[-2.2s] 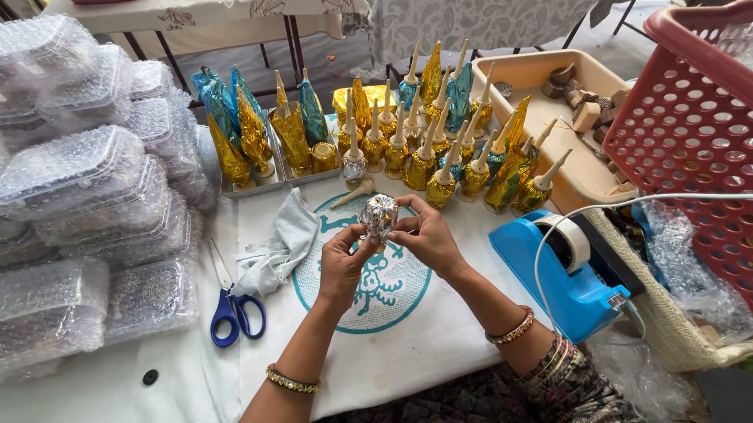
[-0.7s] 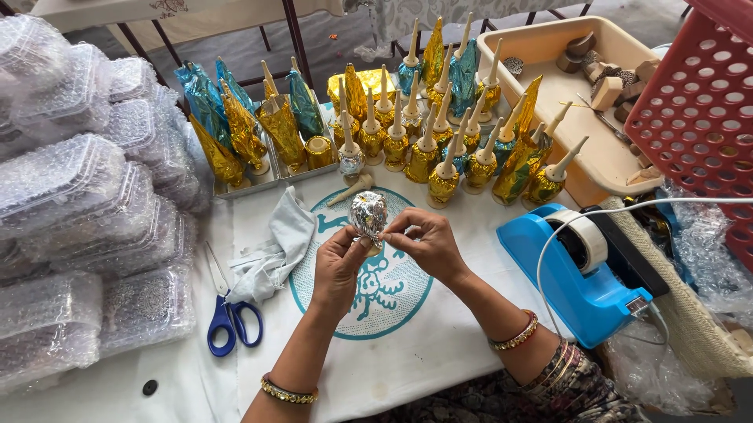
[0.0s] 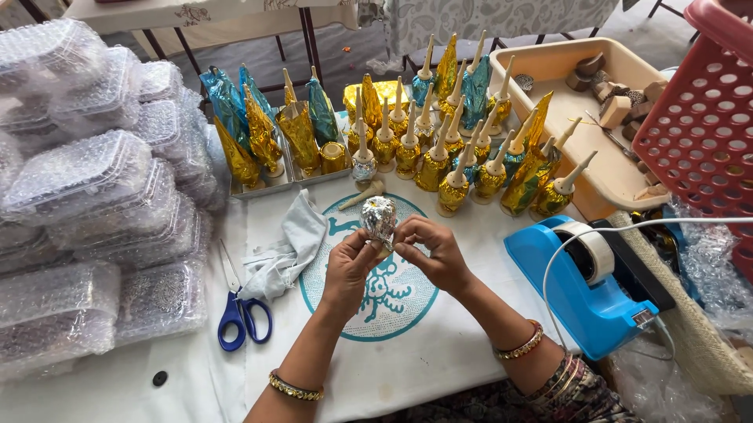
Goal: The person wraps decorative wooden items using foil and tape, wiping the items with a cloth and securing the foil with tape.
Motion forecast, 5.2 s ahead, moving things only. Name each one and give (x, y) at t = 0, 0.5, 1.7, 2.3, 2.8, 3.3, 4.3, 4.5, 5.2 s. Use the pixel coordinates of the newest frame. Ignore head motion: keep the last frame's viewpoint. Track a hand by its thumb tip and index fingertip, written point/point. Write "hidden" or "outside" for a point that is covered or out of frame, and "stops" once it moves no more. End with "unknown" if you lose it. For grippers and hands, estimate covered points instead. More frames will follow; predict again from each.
silver foil-wrapped wooden item: (379, 222) (386, 223) (383, 223) (364, 210) (380, 219) stops
piece of clear tape: hidden hidden hidden hidden hidden hidden (631, 268) (641, 281) (648, 319)
right hand: (399, 247)/(401, 247) (392, 244)/(397, 240) (395, 240)/(395, 236) (525, 313)/(519, 312) (679, 326)/(686, 309) (709, 308)/(710, 308) (649, 287)/(652, 276) (661, 295)/(672, 265) (654, 315)/(676, 299)

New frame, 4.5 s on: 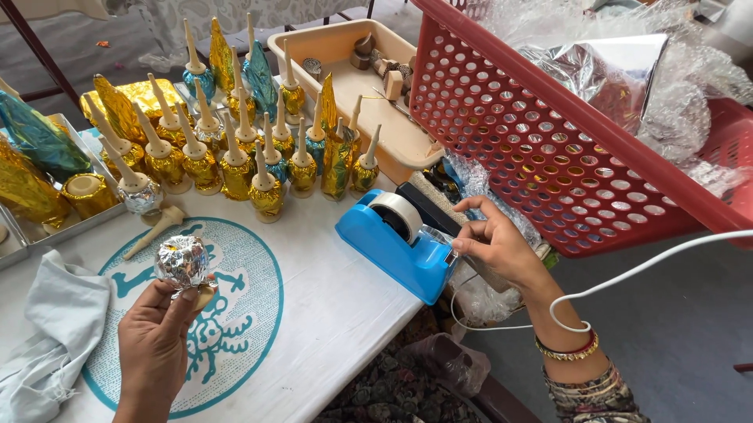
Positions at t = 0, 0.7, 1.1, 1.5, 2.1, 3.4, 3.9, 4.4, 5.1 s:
silver foil-wrapped wooden item: (184, 267) (184, 266) (187, 259) (173, 261) (173, 262) (169, 263) (165, 263) (177, 264) (178, 268)
piece of clear tape: (439, 236) (453, 262) (363, 269) (232, 279) (199, 272) (196, 282) (187, 284) (194, 287) (197, 287)
left hand: (188, 290)/(192, 278) (187, 289)/(193, 277) (189, 287)/(206, 275) (177, 286)/(193, 266) (174, 286)/(192, 265) (169, 289)/(186, 270) (167, 290)/(182, 275) (176, 291)/(191, 275) (177, 294)/(192, 276)
right hand: (454, 243)/(454, 215) (456, 258)/(466, 240) (464, 264)/(474, 255) (252, 269)/(247, 262) (212, 271)/(209, 268) (226, 269)/(204, 279) (221, 276)/(195, 289) (221, 273)/(196, 288) (228, 273)/(200, 284)

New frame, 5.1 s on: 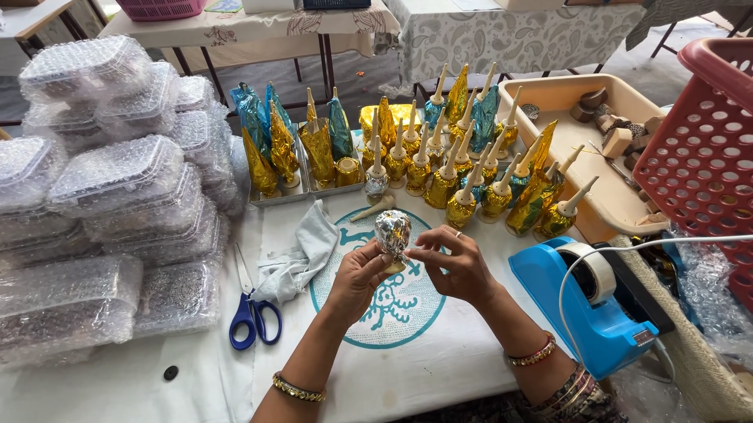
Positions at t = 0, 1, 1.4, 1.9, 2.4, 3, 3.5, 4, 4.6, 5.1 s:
right hand: (423, 254)/(406, 252) (412, 258)/(410, 241) (405, 256)/(404, 246) (407, 252)/(407, 249) (423, 242)/(421, 246) (404, 258)/(405, 256) (397, 264)/(397, 254) (400, 260)/(410, 247) (395, 253)/(413, 231) (399, 255)/(419, 225)

